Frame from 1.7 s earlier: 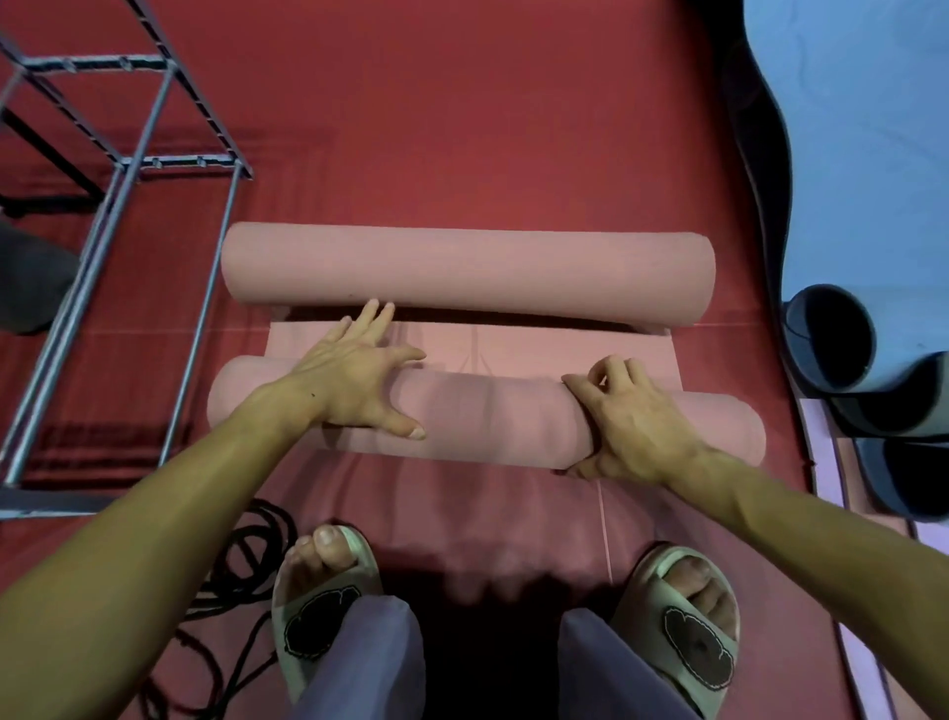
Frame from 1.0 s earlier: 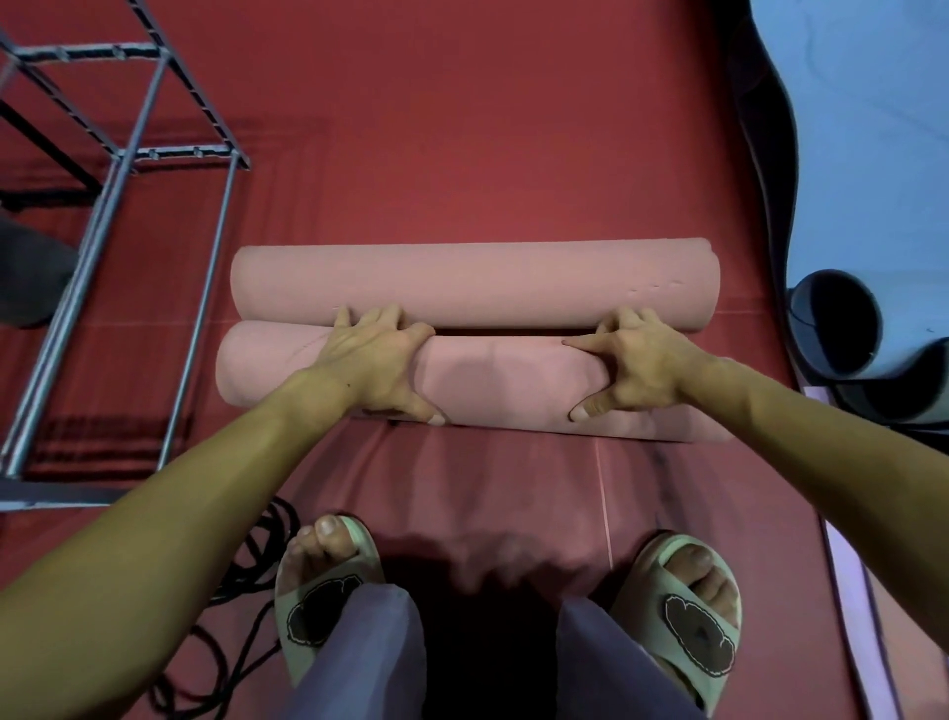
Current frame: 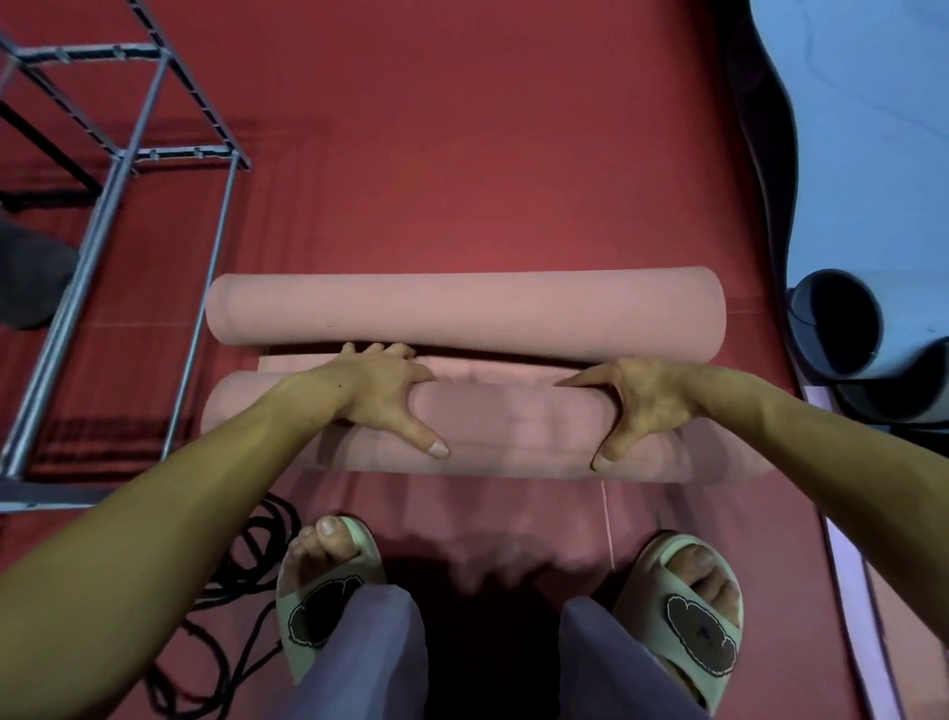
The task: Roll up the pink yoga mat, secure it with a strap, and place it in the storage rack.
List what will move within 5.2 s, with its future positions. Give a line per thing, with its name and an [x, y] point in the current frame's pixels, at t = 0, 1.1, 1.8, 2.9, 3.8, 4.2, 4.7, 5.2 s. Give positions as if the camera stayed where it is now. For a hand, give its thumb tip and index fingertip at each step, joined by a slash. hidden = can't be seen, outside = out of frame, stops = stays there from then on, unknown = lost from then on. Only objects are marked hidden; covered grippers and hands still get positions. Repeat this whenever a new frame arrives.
pink yoga mat: [480, 389] [479, 351] [483, 335] [481, 379] [486, 349] [486, 334] [491, 315] [491, 316]
left hand: [446, 451]/[443, 383] [459, 421]/[449, 329] [461, 403]/[451, 314] [456, 369]/[456, 336] [484, 358]/[451, 318] [467, 390]/[461, 296] [483, 350]/[454, 277] [462, 363]/[456, 281]
right hand: [603, 473]/[558, 390] [571, 397]/[578, 334] [579, 424]/[582, 319] [583, 408]/[572, 352] [571, 400]/[581, 321] [575, 362]/[588, 302] [582, 390]/[595, 284] [601, 384]/[607, 292]

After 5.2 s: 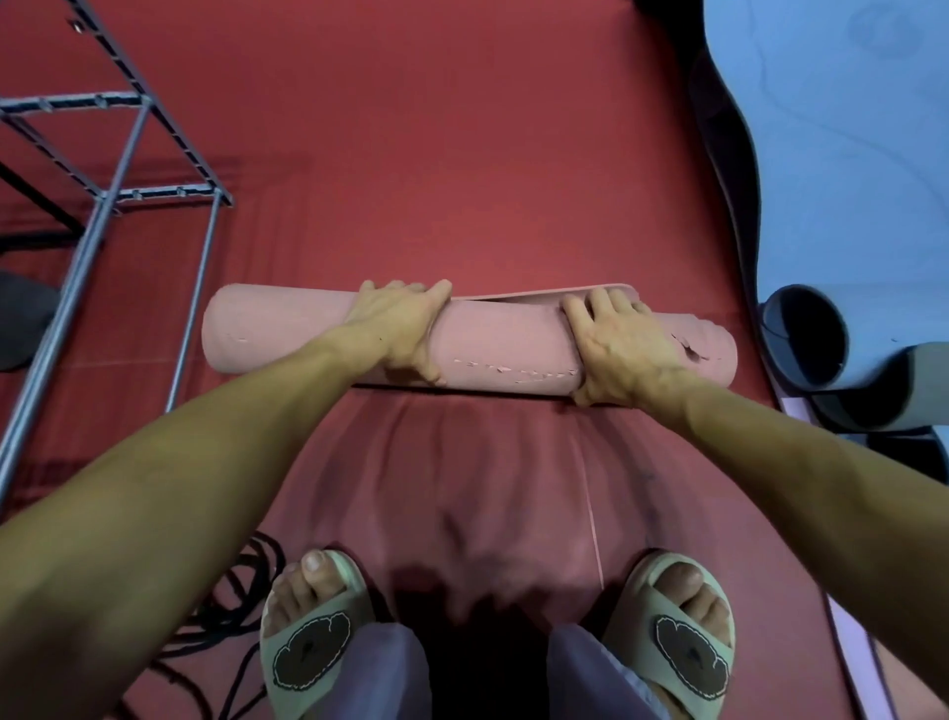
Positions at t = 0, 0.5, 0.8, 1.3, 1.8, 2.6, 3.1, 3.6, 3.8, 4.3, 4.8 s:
pink yoga mat: [470, 343] [456, 422] [450, 431] [479, 414] [525, 193] hidden hidden hidden hidden hidden hidden
left hand: [443, 390]/[435, 310] [460, 450]/[444, 403] [470, 436]/[469, 408] [486, 437]/[466, 398] [529, 293]/[457, 164] unknown
right hand: [581, 406]/[582, 315] [574, 454]/[557, 395] [565, 471]/[560, 381] [582, 454]/[572, 352] [675, 95]/outside unknown

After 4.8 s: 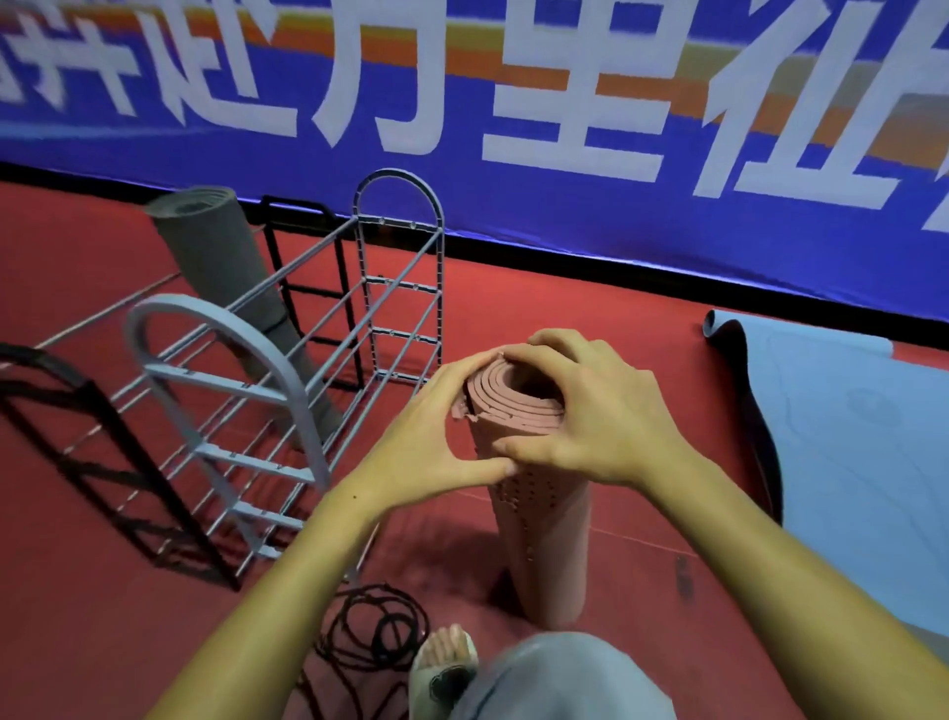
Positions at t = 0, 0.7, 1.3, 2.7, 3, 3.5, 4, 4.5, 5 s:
pink yoga mat: [537, 490] [256, 567] [204, 602] [620, 521] [696, 516] [702, 510] [682, 502] [676, 498] [672, 485]
black elastic strap: hidden hidden [307, 717] [649, 369] [723, 403] [716, 401] [692, 400] [702, 401] [686, 423]
left hand: [516, 460]/[500, 349] [284, 629]/[260, 593] [326, 711]/outside [635, 389]/[622, 387] [702, 450]/[723, 408] [692, 460]/[727, 411] [658, 468]/[659, 412] [661, 445]/[650, 409] [669, 407]/[645, 415]
right hand: [500, 449]/[503, 346] [259, 623]/[261, 506] [218, 662]/[215, 542] [585, 470]/[631, 369] [674, 443]/[718, 364] [748, 486]/[739, 380] [718, 478]/[731, 396] [726, 445]/[802, 447] [720, 438]/[755, 468]

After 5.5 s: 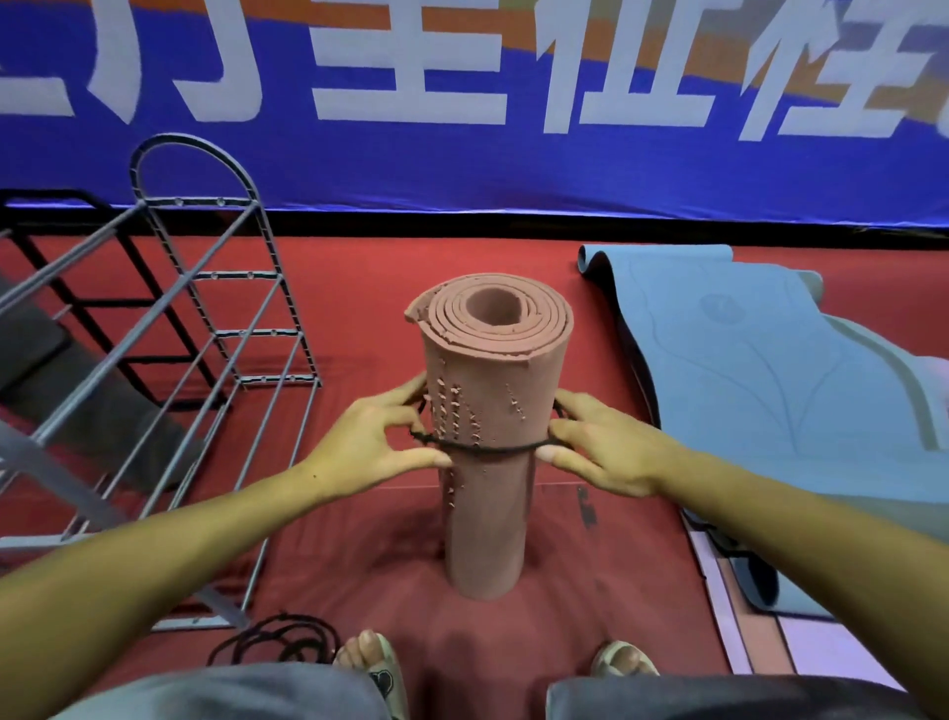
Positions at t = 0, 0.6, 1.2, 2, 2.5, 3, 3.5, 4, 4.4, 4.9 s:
pink yoga mat: [491, 430] [491, 430] [507, 384] [398, 240] hidden hidden hidden outside outside outside
black elastic strap: [489, 448] [497, 481] [504, 478] [456, 392] hidden hidden hidden outside outside hidden
left hand: [451, 459]/[419, 448] [462, 479]/[454, 483] [500, 469]/[476, 401] [463, 377]/[425, 270] outside unknown
right hand: [539, 449]/[552, 448] [545, 467]/[540, 478] [510, 439]/[528, 377] [445, 252]/outside unknown

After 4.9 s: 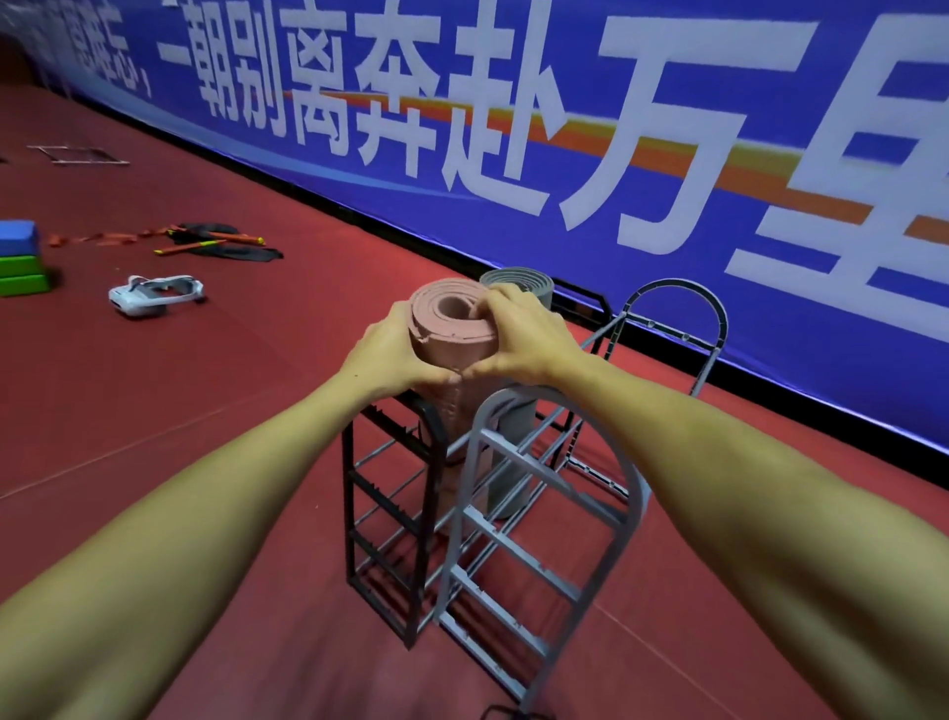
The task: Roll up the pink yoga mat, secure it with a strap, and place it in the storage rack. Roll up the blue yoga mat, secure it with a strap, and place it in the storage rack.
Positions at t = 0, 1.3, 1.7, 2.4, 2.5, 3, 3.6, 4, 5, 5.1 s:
pink yoga mat: [457, 379] [510, 384] [502, 442] stops
black elastic strap: hidden [514, 427] [542, 438] hidden hidden hidden hidden hidden hidden hidden
left hand: [468, 380]/[429, 315] [534, 360]/[525, 313] [610, 352]/[608, 316] outside outside outside outside outside outside outside
right hand: [461, 379]/[477, 318] [560, 341]/[576, 304] [644, 354]/[651, 316] outside outside outside outside outside outside outside

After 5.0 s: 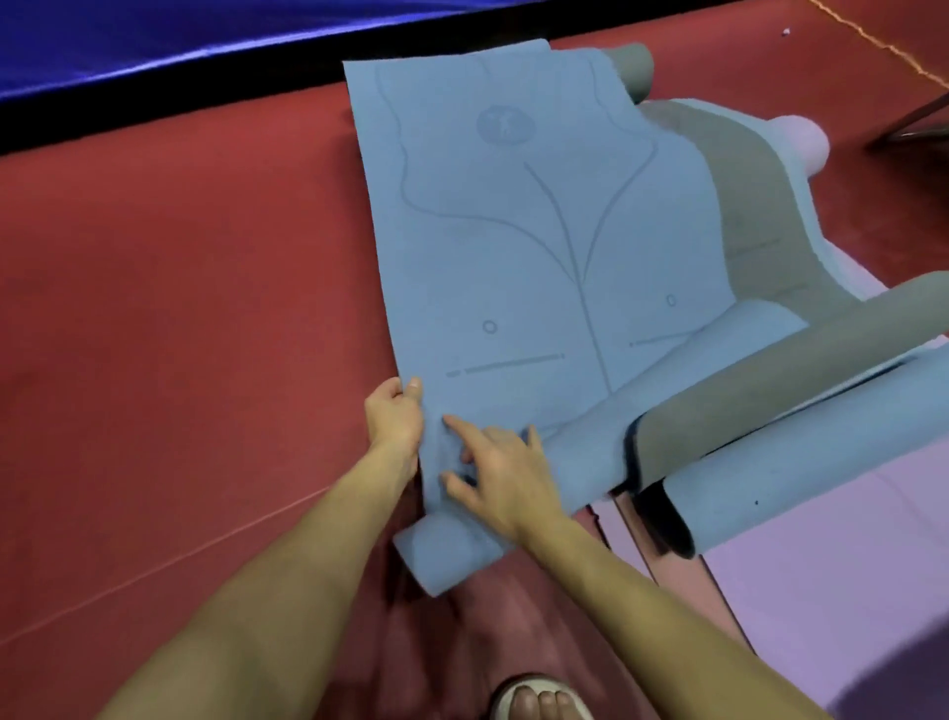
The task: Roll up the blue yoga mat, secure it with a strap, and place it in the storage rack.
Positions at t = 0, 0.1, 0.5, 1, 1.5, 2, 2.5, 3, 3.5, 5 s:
blue yoga mat with line pattern: [541, 275] [491, 284] [247, 366] [225, 424] [120, 438] [58, 500] outside outside outside outside
left hand: [417, 381]/[420, 399] [358, 392]/[368, 405] [140, 457]/[155, 461] [126, 541]/[119, 544] [67, 533]/[67, 537] [57, 631]/outside [178, 618]/[170, 591] [23, 581]/outside outside outside
right hand: [444, 473]/[451, 418] [403, 475]/[419, 411] [438, 422]/[476, 371] [505, 428]/[557, 397] [466, 418]/[482, 370] [433, 460]/[453, 417] outside/[305, 631] [250, 446]/[225, 433] outside/[356, 642] outside

